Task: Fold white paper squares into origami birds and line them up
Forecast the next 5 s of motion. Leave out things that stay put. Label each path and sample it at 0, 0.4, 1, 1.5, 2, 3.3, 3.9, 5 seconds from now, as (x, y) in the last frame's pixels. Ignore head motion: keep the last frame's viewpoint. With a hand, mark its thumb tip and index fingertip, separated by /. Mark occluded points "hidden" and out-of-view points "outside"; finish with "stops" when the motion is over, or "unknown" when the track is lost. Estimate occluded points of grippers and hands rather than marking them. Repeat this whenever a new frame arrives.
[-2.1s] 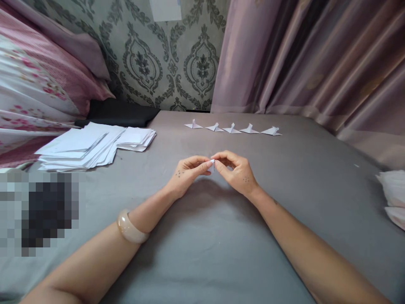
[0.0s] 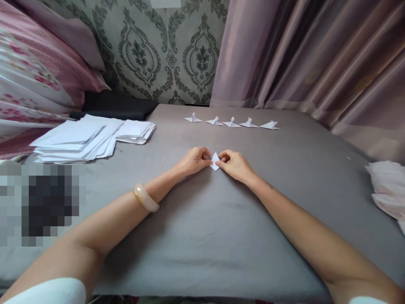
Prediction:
white folded paper bird: (215, 161) (216, 162) (216, 164) (215, 165) (216, 162) (218, 150) (217, 156) (217, 165)
left hand: (212, 162)/(211, 158) (212, 163)/(212, 164) (209, 167)/(211, 170) (209, 164)/(211, 158) (210, 166)/(215, 166) (217, 151)/(215, 153) (218, 153)/(214, 160) (213, 160)/(212, 165)
right hand: (218, 163)/(218, 159) (220, 165)/(219, 165) (223, 166)/(220, 170) (221, 167)/(218, 164) (221, 168)/(216, 167) (220, 159)/(220, 153) (227, 158)/(218, 156) (222, 162)/(222, 167)

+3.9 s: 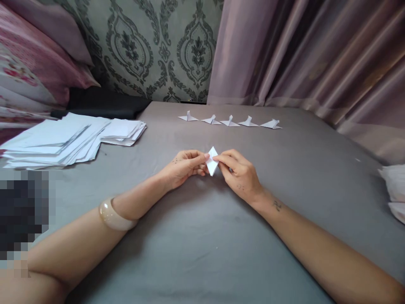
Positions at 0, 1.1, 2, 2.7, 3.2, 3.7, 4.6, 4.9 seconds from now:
white folded paper bird: (212, 160) (212, 170) stops
left hand: (212, 157)/(208, 164) (208, 165)/(206, 170) (209, 165)/(206, 169) (197, 164)/(204, 167) (202, 167)/(208, 168) (206, 166)/(208, 169) stops
right hand: (223, 163)/(213, 160) (218, 167)/(218, 172) (217, 165)/(221, 171) (223, 172)/(214, 171) (222, 176)/(214, 173) (228, 171)/(217, 166) (222, 177)/(216, 178) (221, 178)/(216, 177)

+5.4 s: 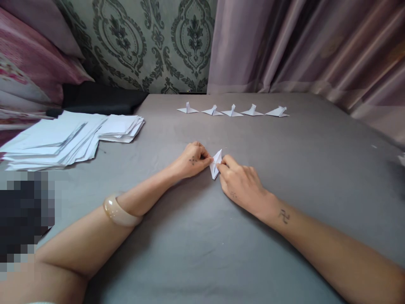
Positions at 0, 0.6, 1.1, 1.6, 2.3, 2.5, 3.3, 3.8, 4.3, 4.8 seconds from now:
white folded paper bird: (216, 165) (215, 165) (216, 164) (216, 165) (217, 164) (218, 163) (231, 150) (227, 152) (228, 159) (228, 164)
left hand: (212, 159)/(210, 164) (210, 160)/(209, 160) (205, 169)/(209, 170) (206, 169)/(208, 172) (213, 161)/(211, 162) (216, 160)/(212, 160) (222, 165)/(221, 158) (221, 157)/(215, 145) (226, 164)/(222, 162) (227, 169)/(224, 167)
right hand: (225, 172)/(221, 172) (225, 171)/(220, 170) (225, 171)/(217, 168) (226, 171)/(217, 169) (234, 166)/(223, 158) (235, 165)/(226, 155) (236, 159)/(233, 159) (235, 161)/(232, 161) (232, 162)/(231, 160) (229, 166)/(230, 164)

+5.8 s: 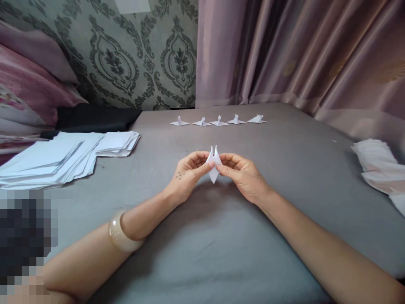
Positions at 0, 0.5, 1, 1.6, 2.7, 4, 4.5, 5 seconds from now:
white folded paper bird: (214, 164) (214, 170) (215, 175) (216, 176) (217, 164) (211, 172) stops
left hand: (216, 164)/(214, 159) (219, 167)/(218, 166) (223, 171)/(221, 173) (222, 170)/(222, 175) (216, 166)/(211, 157) (205, 168)/(211, 171) (206, 172)/(211, 172) (207, 167)/(205, 172)
right hand: (218, 165)/(217, 160) (218, 168)/(218, 163) (220, 166)/(221, 171) (219, 165)/(221, 170) (221, 161)/(221, 166) (217, 170)/(211, 165) (220, 175)/(215, 174) (217, 169)/(217, 173)

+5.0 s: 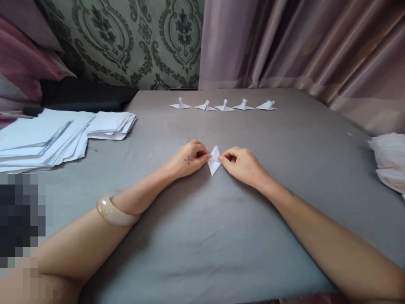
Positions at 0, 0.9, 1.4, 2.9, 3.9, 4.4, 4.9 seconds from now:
white folded paper bird: (214, 160) (214, 161) (214, 162) (216, 157) (218, 154) (222, 163) (223, 162)
left hand: (210, 155)/(207, 161) (210, 158)/(206, 161) (208, 162)/(214, 166) (213, 165)/(213, 163) (220, 151)/(212, 154) (218, 159)/(216, 158) (211, 166)/(220, 164)
right hand: (221, 158)/(220, 162) (219, 159)/(222, 165) (224, 162)/(216, 163) (232, 167)/(220, 167) (224, 153)/(225, 149) (227, 158)/(227, 154) (229, 163)/(222, 164)

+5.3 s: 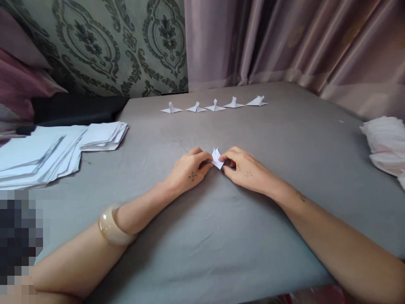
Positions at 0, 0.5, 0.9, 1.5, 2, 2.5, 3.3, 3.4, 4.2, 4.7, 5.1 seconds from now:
white folded paper bird: (217, 159) (216, 155) (216, 155) (217, 156) (217, 155) (214, 156) (212, 161) stops
left hand: (209, 164)/(214, 163) (211, 158)/(209, 163) (211, 159)/(209, 163) (211, 159)/(209, 163) (209, 163)/(217, 166) (198, 159)/(206, 155) (207, 164)/(211, 162) (208, 164)/(213, 163) (205, 159)/(205, 164) (204, 165)/(206, 162) (196, 163)/(205, 155)
right hand: (227, 166)/(219, 164) (223, 157)/(224, 164) (222, 158)/(225, 164) (223, 159)/(224, 163) (223, 159)/(220, 160) (222, 162)/(221, 161) (217, 167)/(213, 158) (216, 166)/(211, 160) (215, 160)/(215, 163) (227, 163)/(217, 156) (224, 162)/(217, 158)

